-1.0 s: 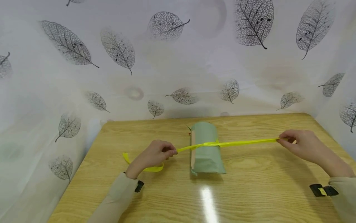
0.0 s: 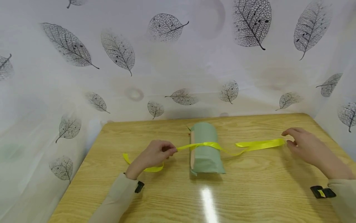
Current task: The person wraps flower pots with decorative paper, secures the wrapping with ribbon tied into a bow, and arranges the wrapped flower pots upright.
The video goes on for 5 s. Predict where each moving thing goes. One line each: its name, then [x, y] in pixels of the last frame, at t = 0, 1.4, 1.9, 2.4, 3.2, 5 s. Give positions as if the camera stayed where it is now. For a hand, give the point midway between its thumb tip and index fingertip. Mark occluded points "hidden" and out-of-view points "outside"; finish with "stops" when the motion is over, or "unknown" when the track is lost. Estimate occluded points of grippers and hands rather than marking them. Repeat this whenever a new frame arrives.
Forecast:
left hand: [176, 152] [182, 150] [182, 150] [183, 145] [186, 144] [185, 140]
right hand: [280, 140] [229, 155] [225, 160] [223, 161] [242, 150] [279, 153]

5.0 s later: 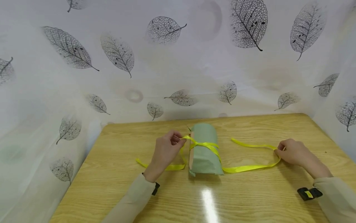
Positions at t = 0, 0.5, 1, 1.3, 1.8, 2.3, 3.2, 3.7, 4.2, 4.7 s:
yellow satin ribbon: [204, 144] [204, 145] [204, 144] [203, 144] [204, 144] [203, 144] [203, 144] [198, 143] [198, 143] [193, 142]
left hand: [184, 140] [187, 137] [190, 139] [189, 140] [185, 140] [184, 141] [186, 140] [188, 140] [189, 140] [181, 134]
right hand: [278, 153] [275, 151] [271, 133] [259, 119] [232, 103] [211, 99] [197, 132] [192, 136] [192, 137] [196, 139]

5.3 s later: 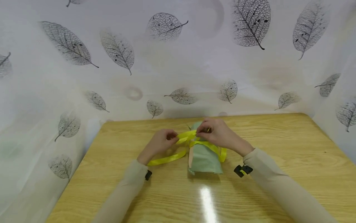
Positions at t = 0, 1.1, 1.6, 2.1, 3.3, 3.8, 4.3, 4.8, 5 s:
left hand: [179, 139] [186, 137] [191, 136] [192, 134] [187, 138] [188, 137] [184, 136] [183, 134] [183, 134]
right hand: [197, 136] [193, 135] [192, 133] [191, 134] [176, 185] [173, 188] [200, 145] [238, 129] [242, 131]

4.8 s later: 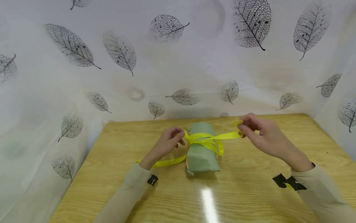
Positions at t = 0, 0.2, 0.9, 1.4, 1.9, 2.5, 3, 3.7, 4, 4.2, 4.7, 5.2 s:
left hand: [185, 134] [184, 134] [189, 136] [188, 136] [187, 136] [187, 136] [186, 136] [187, 135] [186, 134] [190, 135] [195, 140] [196, 139]
right hand: [239, 129] [243, 131] [226, 141] [211, 144] [229, 149] [245, 149] [250, 153] [204, 152] [211, 148] [215, 146] [206, 150] [202, 143]

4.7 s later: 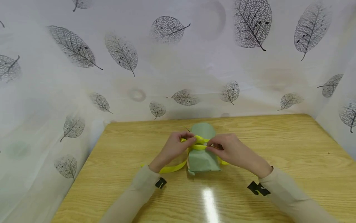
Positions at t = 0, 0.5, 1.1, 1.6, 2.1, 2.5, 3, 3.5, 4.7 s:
left hand: [196, 140] [197, 139] [198, 142] [201, 144] [200, 143] [198, 140] [200, 142] [198, 138] [187, 139]
right hand: [207, 150] [203, 143] [204, 139] [203, 141] [206, 143] [206, 144] [205, 145] [204, 143] [208, 138]

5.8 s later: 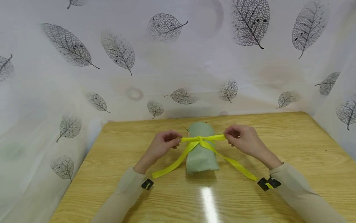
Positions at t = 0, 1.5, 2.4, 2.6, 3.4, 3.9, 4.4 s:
left hand: [181, 139] [184, 146] [181, 149] [181, 149] [180, 150] [180, 150] [181, 144]
right hand: [225, 136] [222, 142] [228, 148] [229, 149] [234, 150] [234, 151] [228, 138]

